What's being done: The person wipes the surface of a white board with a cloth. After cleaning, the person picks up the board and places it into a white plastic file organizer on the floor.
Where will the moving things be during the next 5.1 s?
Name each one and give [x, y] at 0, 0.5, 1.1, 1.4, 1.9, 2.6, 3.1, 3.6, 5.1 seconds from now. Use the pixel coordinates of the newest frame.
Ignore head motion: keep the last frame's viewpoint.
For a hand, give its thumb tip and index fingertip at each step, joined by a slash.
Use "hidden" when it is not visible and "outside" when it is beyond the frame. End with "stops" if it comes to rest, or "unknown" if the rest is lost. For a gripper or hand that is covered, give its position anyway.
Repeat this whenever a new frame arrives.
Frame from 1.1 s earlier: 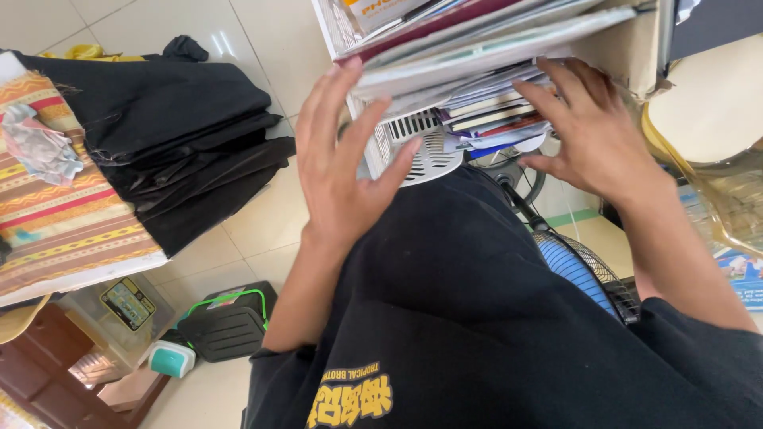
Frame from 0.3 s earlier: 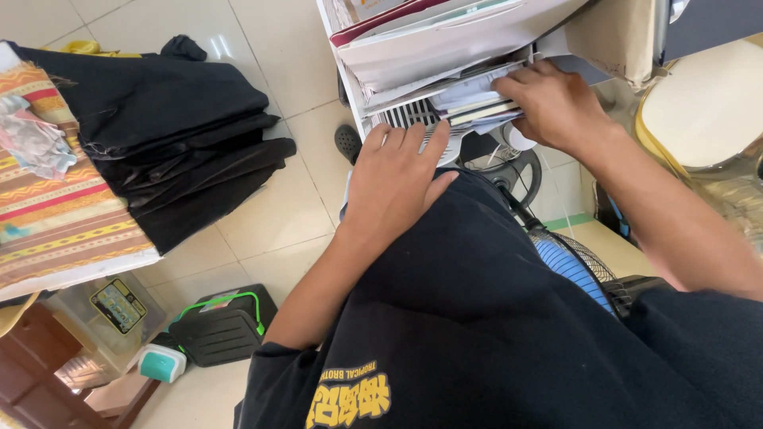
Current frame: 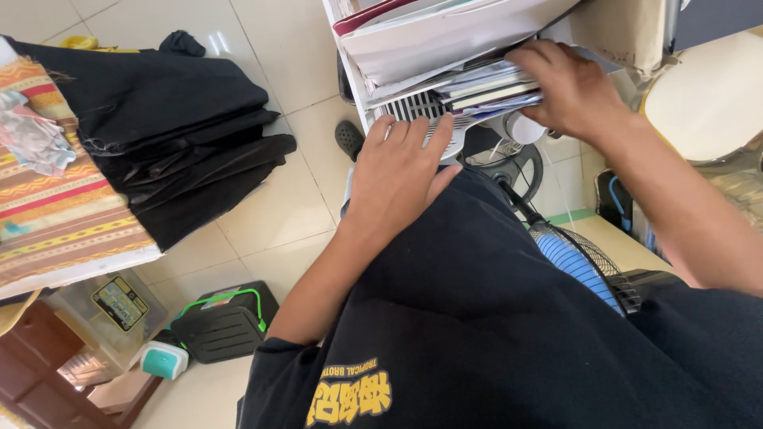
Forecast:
stack of papers and notebooks: [491, 91] [502, 87] [489, 91] [514, 92] [588, 76] [594, 144] [478, 217] [299, 234] [92, 208]
left hand: [457, 169]/[447, 116] [455, 160]/[447, 113] [448, 150]/[444, 110] [440, 148]/[439, 89] [516, 143]/[458, 6] [459, 210]/[470, 151] [378, 289]/[379, 273] [288, 332]/[261, 321] [68, 313]/[81, 304]
right hand: [529, 107]/[517, 57] [541, 122]/[562, 32] [492, 107]/[508, 70] [521, 111]/[543, 75] [592, 113]/[631, 35] [703, 139]/[672, 65] [566, 173]/[515, 107] [326, 179]/[297, 151] [62, 192]/[73, 176]

